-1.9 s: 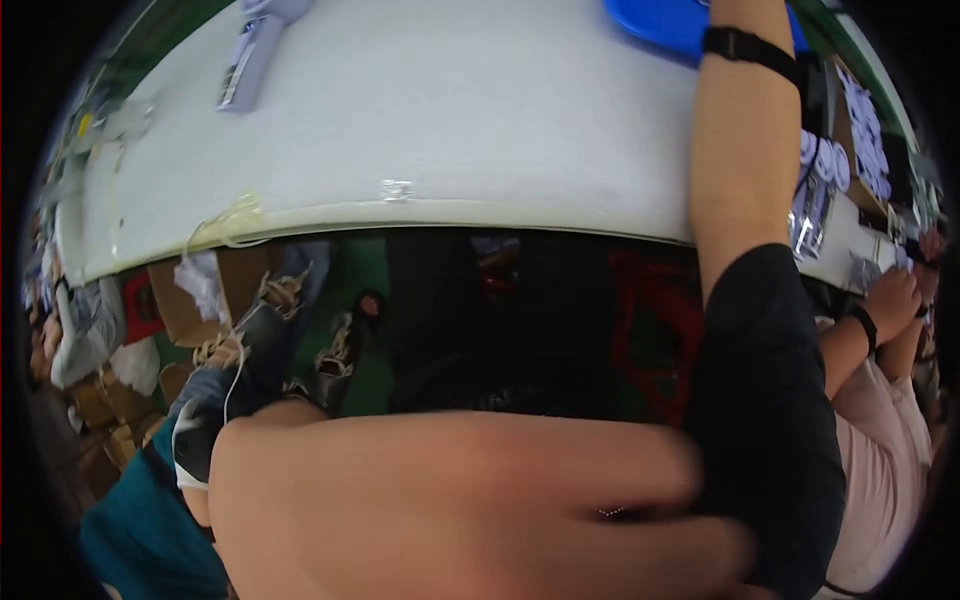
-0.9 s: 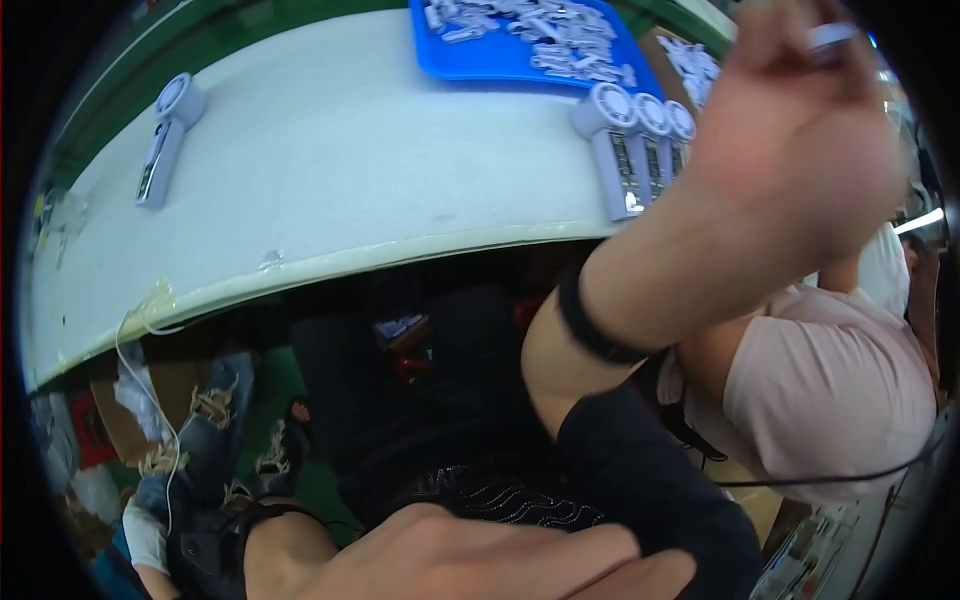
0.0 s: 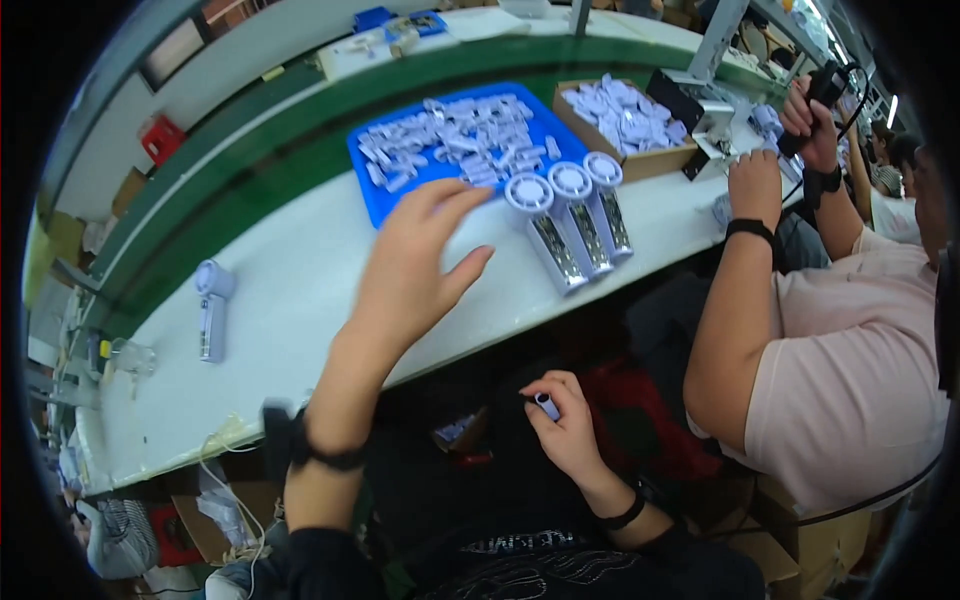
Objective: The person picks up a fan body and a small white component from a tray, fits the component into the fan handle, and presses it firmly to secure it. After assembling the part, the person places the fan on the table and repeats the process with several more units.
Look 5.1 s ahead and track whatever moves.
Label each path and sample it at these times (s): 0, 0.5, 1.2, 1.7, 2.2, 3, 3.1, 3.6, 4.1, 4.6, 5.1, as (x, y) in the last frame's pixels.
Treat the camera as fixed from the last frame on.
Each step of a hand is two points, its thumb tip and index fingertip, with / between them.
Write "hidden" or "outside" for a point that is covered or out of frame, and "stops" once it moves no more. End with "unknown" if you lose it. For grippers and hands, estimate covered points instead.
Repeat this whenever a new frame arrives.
lavender handheld fan body: (545, 229) (511, 259) (390, 332) (404, 337) (405, 338) (394, 343) (394, 344) (397, 343) (390, 341) (392, 340) (382, 334)
small white button cover: (547, 406) (539, 392) (414, 320) (398, 324) (402, 326) (395, 331) (395, 331) (401, 327) (399, 329) (395, 328) (389, 322)
left hand: (475, 252)/(485, 194) (474, 267)/(501, 218) (389, 352)/(377, 318) (391, 341)/(384, 320) (392, 341)/(382, 328) (381, 350)/(381, 329) (383, 350)/(383, 332) (391, 351)/(387, 331) (391, 348)/(373, 318) (395, 350)/(377, 325) (391, 345)/(367, 307)
right hand: (532, 404)/(530, 392) (532, 403)/(533, 380) (437, 325)/(420, 307) (421, 330)/(404, 318) (421, 332)/(406, 318) (413, 334)/(401, 323) (417, 334)/(402, 325) (426, 342)/(408, 327) (422, 339)/(406, 323) (414, 331)/(401, 318) (415, 332)/(402, 316)

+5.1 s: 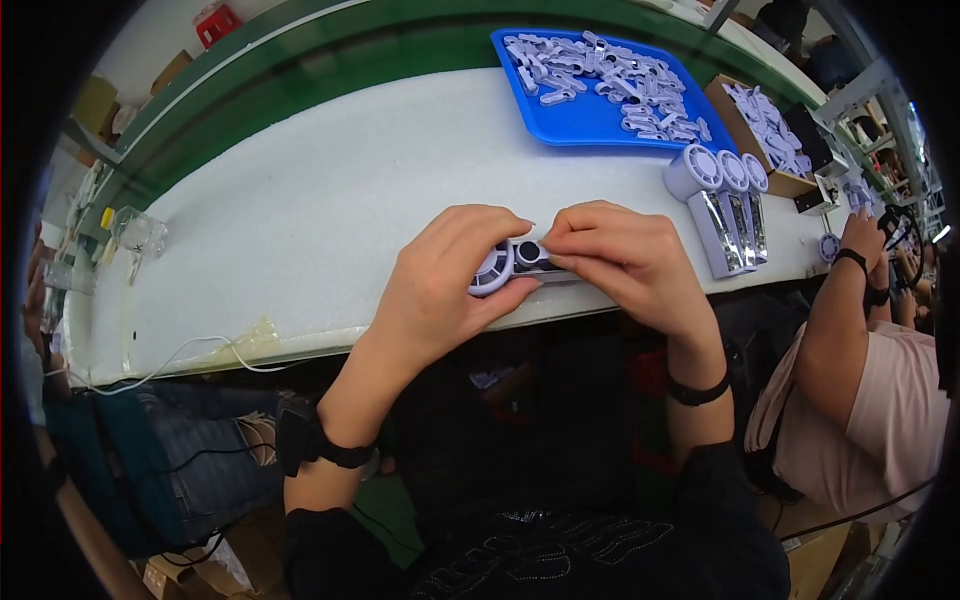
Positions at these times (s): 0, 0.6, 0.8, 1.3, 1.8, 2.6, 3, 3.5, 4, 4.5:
lavender handheld fan body: (521, 264) (539, 268) (538, 267) (544, 268) (541, 269) (543, 274) (537, 276) (539, 273) (550, 275) (566, 238)
small white button cover: (537, 252) (551, 240) (553, 243) (555, 251) (552, 251) (553, 254) (549, 259) (554, 258) (557, 262) hidden
left hand: (527, 281)/(523, 227) (526, 278)/(543, 242) (525, 280)/(542, 245) (529, 273)/(540, 252) (524, 269)/(535, 247) (530, 270)/(537, 254) (530, 276)/(535, 254) (526, 273)/(534, 246) (527, 285)/(533, 258) (528, 239)/(531, 212)
right hand: (565, 273)/(560, 250) (572, 269)/(558, 250) (575, 271)/(565, 246) (571, 260)/(570, 242) (569, 262)/(564, 241) (571, 263)/(563, 246) (572, 271)/(562, 250) (569, 281)/(567, 245) (565, 293)/(568, 251) (566, 258)/(564, 209)

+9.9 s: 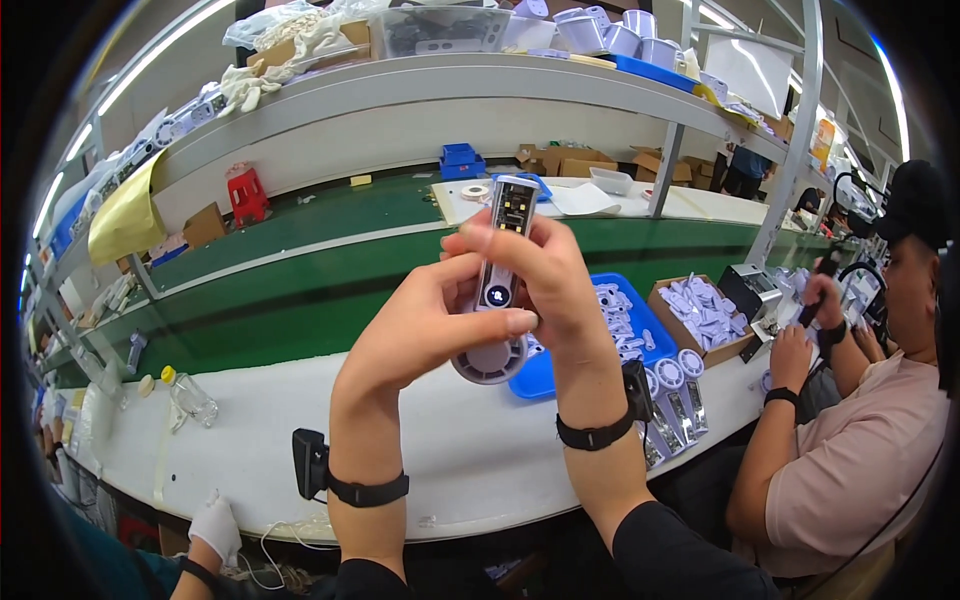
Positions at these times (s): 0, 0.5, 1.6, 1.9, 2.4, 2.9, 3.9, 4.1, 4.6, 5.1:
lavender handheld fan body: (499, 285) (473, 305) (374, 423) (367, 431) stops
small white button cover: (499, 285) hidden hidden (372, 417) stops
lavender handheld fan body: (768, 339) (768, 339) (768, 339) (768, 339) (609, 503) (530, 499) (533, 485) (535, 488) (551, 493) (550, 473)
small white button cover: hidden hidden hidden hidden (614, 448) (543, 470) (534, 477) (534, 477) (540, 476) (543, 460)
left hand: (525, 318)/(519, 286) (513, 323)/(517, 297) (424, 370)/(400, 342) (564, 341)/(562, 313) (556, 471)/(551, 424) (523, 488)/(530, 466) (526, 493)/(524, 477) (525, 493)/(522, 478) (527, 496)/(527, 480) (527, 487)/(533, 453)
right hand: (474, 238)/(465, 233) (453, 259)/(456, 251) (525, 348)/(526, 348) (613, 337)/(618, 315) (625, 458)/(631, 434) (556, 477)/(550, 465) (547, 489)/(542, 475) (547, 485)/(542, 474) (551, 492)/(546, 466) (554, 490)/(550, 454)

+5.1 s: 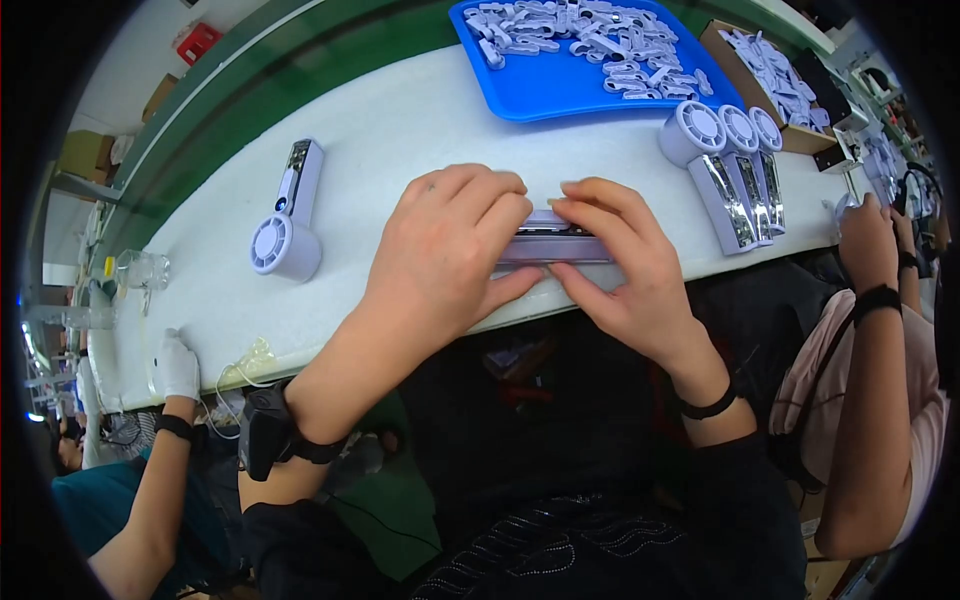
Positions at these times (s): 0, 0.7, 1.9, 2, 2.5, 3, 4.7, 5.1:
lavender handheld fan body: (540, 244) (548, 249) (479, 420) (480, 412) (471, 407) (376, 223) (254, 230) (254, 230)
small white button cover: (543, 219) hidden hidden hidden hidden hidden (241, 238) (241, 238)
lavender handheld fan body: hidden (669, 166) (669, 166) (669, 166) (669, 166) (669, 166) (464, 260) (485, 274)
left hand: (521, 263)/(525, 207) (499, 256)/(524, 215) (525, 522)/(538, 430) (529, 516)/(537, 440) (475, 514)/(528, 421) (410, 210)/(332, 137) (465, 260)/(446, 202) (470, 267)/(476, 243)
right hand: (562, 270)/(554, 209) (553, 264)/(558, 216) (500, 493)/(513, 457) (503, 488)/(504, 454) (472, 485)/(483, 445) (523, 214)/(533, 207) (513, 262)/(501, 242) (517, 268)/(508, 246)

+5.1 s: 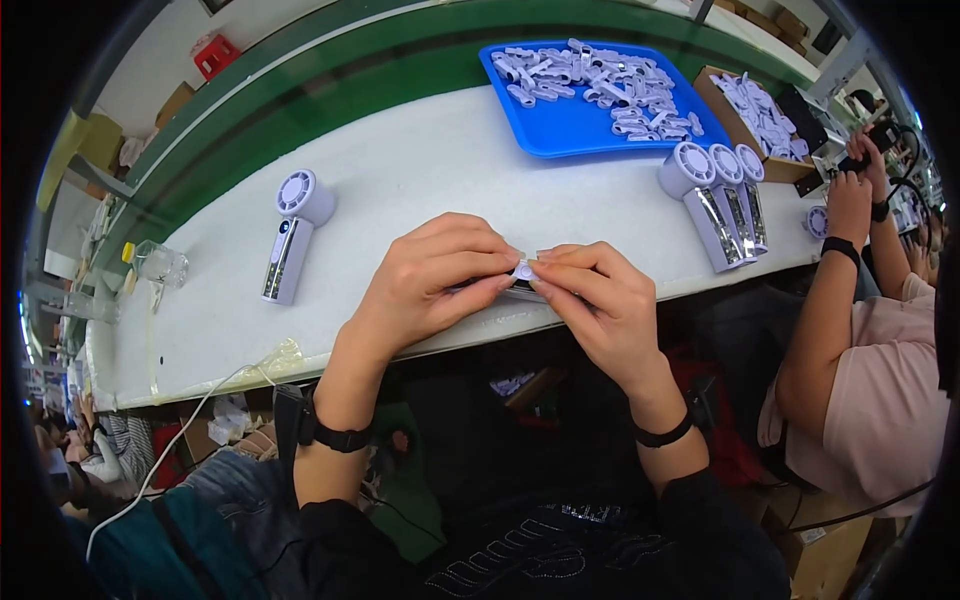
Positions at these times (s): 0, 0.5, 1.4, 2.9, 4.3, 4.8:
lavender handheld fan body: (513, 288) (516, 296) (498, 280) (515, 279) (537, 398) (514, 385)
small white button cover: (523, 271) (522, 284) (509, 267) (527, 271) hidden (496, 440)
left hand: (500, 281)/(507, 260) (496, 295)/(509, 273) (499, 298)/(497, 265) (501, 301)/(508, 263) (596, 471)/(593, 385) (479, 452)/(570, 391)
right hand: (541, 283)/(535, 264) (541, 299)/(533, 278) (533, 285)/(522, 266) (544, 302)/(542, 258) (531, 495)/(543, 447) (498, 474)/(509, 442)

